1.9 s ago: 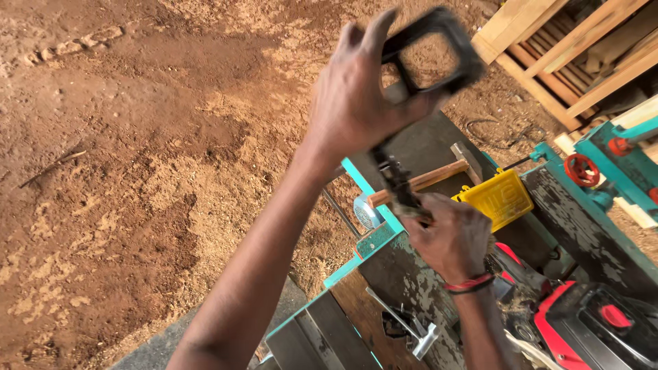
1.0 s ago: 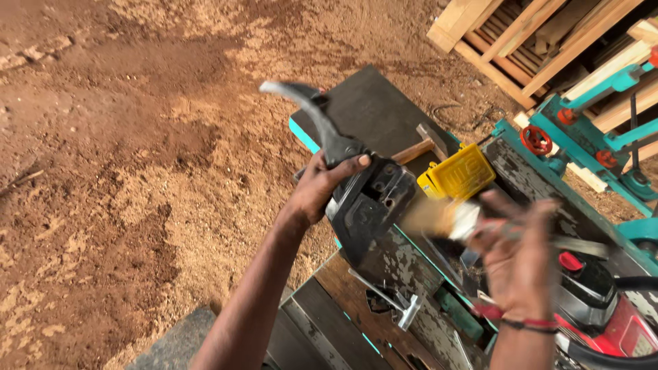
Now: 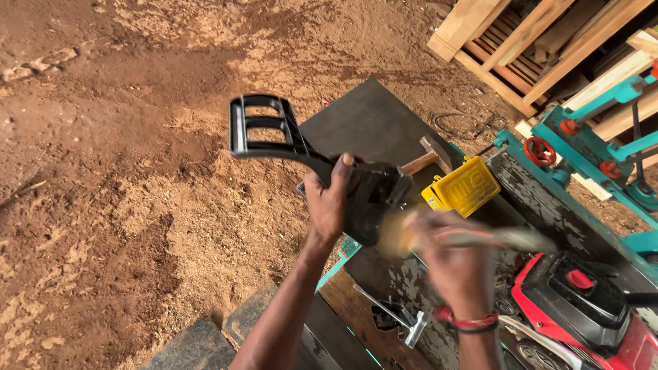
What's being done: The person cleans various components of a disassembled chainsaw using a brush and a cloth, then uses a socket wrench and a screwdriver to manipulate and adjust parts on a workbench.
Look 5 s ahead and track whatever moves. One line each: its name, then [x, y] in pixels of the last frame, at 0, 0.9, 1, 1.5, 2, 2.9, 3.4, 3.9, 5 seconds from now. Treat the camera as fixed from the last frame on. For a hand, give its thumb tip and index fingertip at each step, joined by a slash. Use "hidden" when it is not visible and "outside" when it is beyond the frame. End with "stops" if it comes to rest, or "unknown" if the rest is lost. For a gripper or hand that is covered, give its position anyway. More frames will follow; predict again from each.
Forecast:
black chainsaw clutch cover with brake handle: [355, 185] [353, 188] [350, 184] [353, 186] [347, 183] [316, 184] [347, 198] [356, 214] [346, 192]
paintbrush with grey and orange handle: [447, 236] [415, 225] [457, 224] [421, 220] [436, 216] [480, 224] [405, 238] [467, 249] [388, 281]
left hand: [349, 160]/[358, 170] [346, 172]/[349, 171] [344, 166]/[346, 170] [342, 170]/[346, 168] [345, 175]/[347, 171] [301, 167]/[316, 162] [317, 162]/[347, 156] [317, 166]/[350, 166] [287, 162]/[313, 151]
right hand: [413, 212]/[415, 213] [391, 210]/[397, 219] [417, 203]/[411, 204] [391, 208]/[392, 217] [392, 204]/[394, 203] [449, 199]/[445, 208] [403, 230]/[405, 217] [411, 232]/[413, 215] [376, 263]/[381, 249]

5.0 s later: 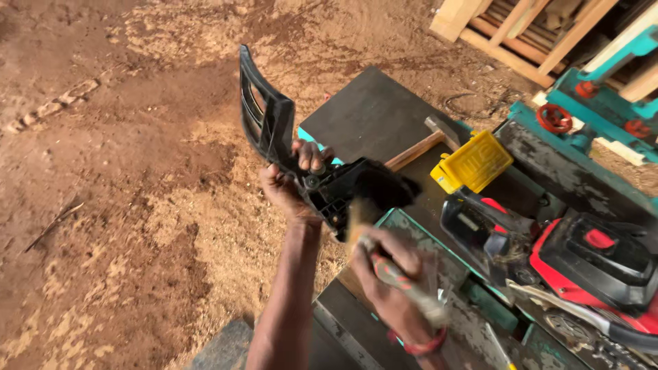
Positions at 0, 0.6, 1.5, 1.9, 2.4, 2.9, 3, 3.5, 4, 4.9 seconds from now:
black chainsaw clutch cover with brake handle: [334, 187] [349, 191] [372, 170] [363, 161] [358, 164] [360, 163] [360, 164] [362, 173] [366, 182] [386, 171]
paintbrush with grey and orange handle: [386, 267] [433, 227] [459, 211] [429, 216] [427, 237] [437, 209] [424, 232] [484, 179] [472, 167] [534, 179]
left hand: [271, 168]/[294, 152] [271, 162]/[290, 150] [343, 169]/[346, 148] [336, 164]/[333, 146] [331, 174]/[329, 157] [333, 171]/[330, 156] [332, 173]/[329, 157] [330, 176]/[329, 163] [339, 178]/[338, 166] [364, 173]/[362, 155]
right hand: [371, 252]/[374, 237] [417, 230]/[408, 205] [437, 198]/[433, 205] [426, 217]/[418, 195] [405, 216]/[407, 213] [408, 196]/[408, 193] [387, 221]/[391, 217] [440, 151]/[448, 138] [436, 145]/[444, 139] [503, 155]/[507, 154]

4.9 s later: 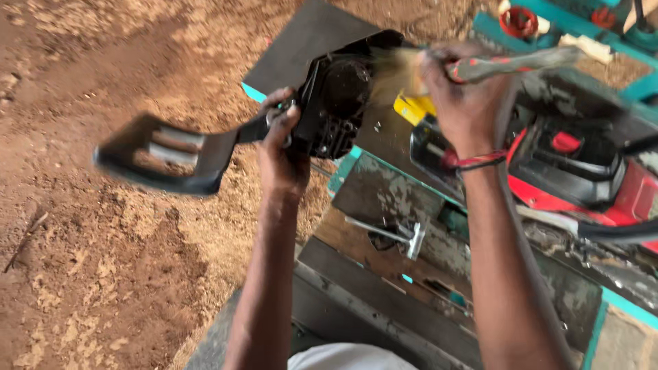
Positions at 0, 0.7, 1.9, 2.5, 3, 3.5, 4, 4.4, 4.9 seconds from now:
black chainsaw clutch cover with brake handle: [319, 108] [322, 195] [344, 278] [356, 327] stops
paintbrush with grey and orange handle: [458, 70] [483, 309] outside stops
silver T-shaped socket wrench: [401, 238] [401, 238] [401, 238] [394, 228] [406, 249] [407, 304] stops
small metal tensioner screw: hidden hidden hidden hidden [350, 255] [357, 260] [341, 265] [357, 273] [367, 281]
left hand: [290, 117]/[285, 97] [282, 166]/[291, 166] [330, 235]/[299, 261] [361, 264]/[365, 257] [343, 262]/[347, 246] [348, 269]/[354, 250] [336, 269]/[341, 255] [345, 275]/[354, 263] [353, 286]/[359, 272]
right hand: [430, 55]/[435, 53] [454, 298]/[479, 299] [447, 214]/[439, 210] [416, 229]/[409, 221] [416, 212]/[412, 205] [450, 205]/[439, 214] [465, 219]/[463, 235] [421, 250]/[409, 258] [382, 276]/[380, 281]

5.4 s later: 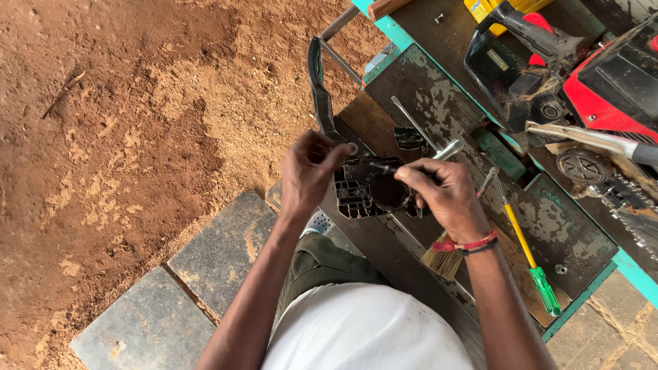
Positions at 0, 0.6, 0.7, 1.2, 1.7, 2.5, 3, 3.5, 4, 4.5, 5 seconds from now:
black chainsaw clutch cover with brake handle: [362, 183] [367, 183] [370, 180] [397, 171] stops
small metal tensioner screw: [382, 168] [389, 199] [389, 199] [396, 191] [394, 189] [390, 186] [390, 186] hidden hidden hidden [426, 190]
left hand: [346, 152]/[334, 147] [355, 124]/[336, 121] [363, 122]/[346, 119] [371, 142]/[374, 141] [379, 184]/[382, 178] [381, 186]/[381, 178] [379, 187]/[378, 182] [375, 190]/[373, 182] [379, 194]/[378, 187] [379, 191]/[372, 187] [367, 181]/[369, 180]
right hand: [404, 173]/[397, 176] [405, 199]/[405, 214] [405, 199]/[405, 214] [404, 188]/[406, 205] [414, 182]/[411, 198] [394, 195]/[403, 189] [398, 196]/[402, 189] [396, 198]/[400, 193] [396, 199]/[398, 195] [425, 186]/[415, 180] [434, 190]/[427, 183]

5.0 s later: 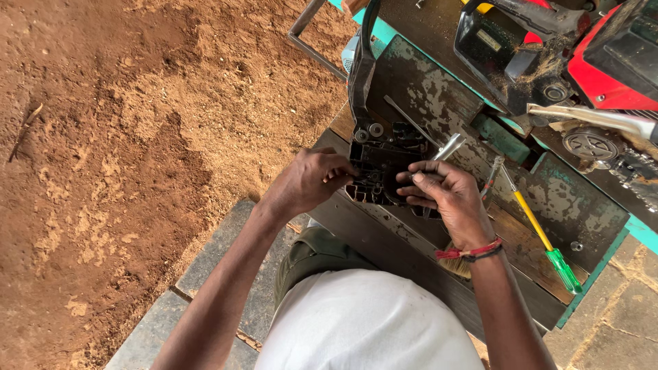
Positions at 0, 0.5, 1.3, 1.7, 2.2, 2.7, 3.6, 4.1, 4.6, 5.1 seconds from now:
black chainsaw clutch cover with brake handle: [378, 164] [380, 158] [376, 151] [370, 150] [367, 153] [375, 159] [377, 148] stops
small metal tensioner screw: [411, 178] [366, 178] hidden hidden hidden hidden [371, 169] [386, 171] [407, 167] [402, 170]
left hand: [349, 177]/[351, 176] [351, 172]/[351, 173] [347, 178]/[352, 168] [344, 178]/[350, 166] [343, 181]/[349, 168] [344, 173]/[346, 171] [352, 168]/[350, 172] [352, 165]/[348, 172] [359, 176]/[349, 161] [361, 174]/[353, 161]
right hand: [420, 178]/[411, 171] [378, 185]/[379, 175] [368, 175]/[373, 169] [371, 176]/[378, 173] [361, 179]/[363, 173] [418, 158]/[418, 153] [381, 176]/[382, 168] [396, 171]/[394, 163] [411, 171]/[405, 162] [404, 175]/[403, 160]

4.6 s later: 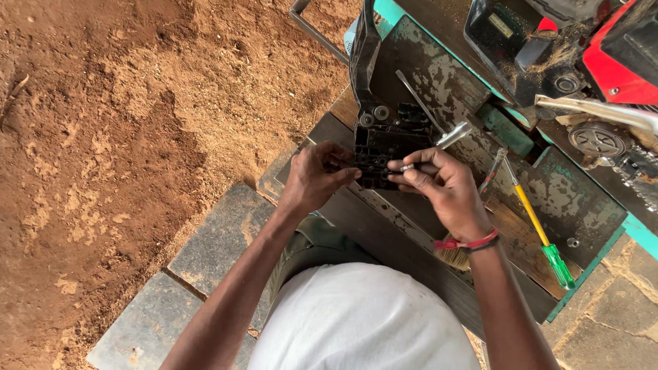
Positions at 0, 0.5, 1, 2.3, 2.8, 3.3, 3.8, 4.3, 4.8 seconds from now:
black chainsaw clutch cover with brake handle: [378, 149] [378, 151] [377, 153] [394, 155] stops
small metal tensioner screw: [406, 168] [400, 171] [408, 167] [409, 178] [411, 177] [410, 179] [418, 181] [417, 184] [414, 159]
left hand: [358, 175]/[347, 160] [360, 173]/[351, 160] [361, 172]/[352, 160] [399, 181]/[406, 174] [390, 168]/[403, 168] [407, 177]/[408, 180] [408, 182]/[412, 183] [374, 163]/[374, 166] [339, 128]/[331, 80]
right hand: [410, 172]/[404, 163] [403, 176]/[401, 161] [415, 167]/[406, 162] [418, 182]/[413, 170] [418, 185]/[423, 171] [411, 184]/[418, 179] [423, 182]/[415, 185] [430, 171]/[421, 201] [425, 163]/[417, 168]

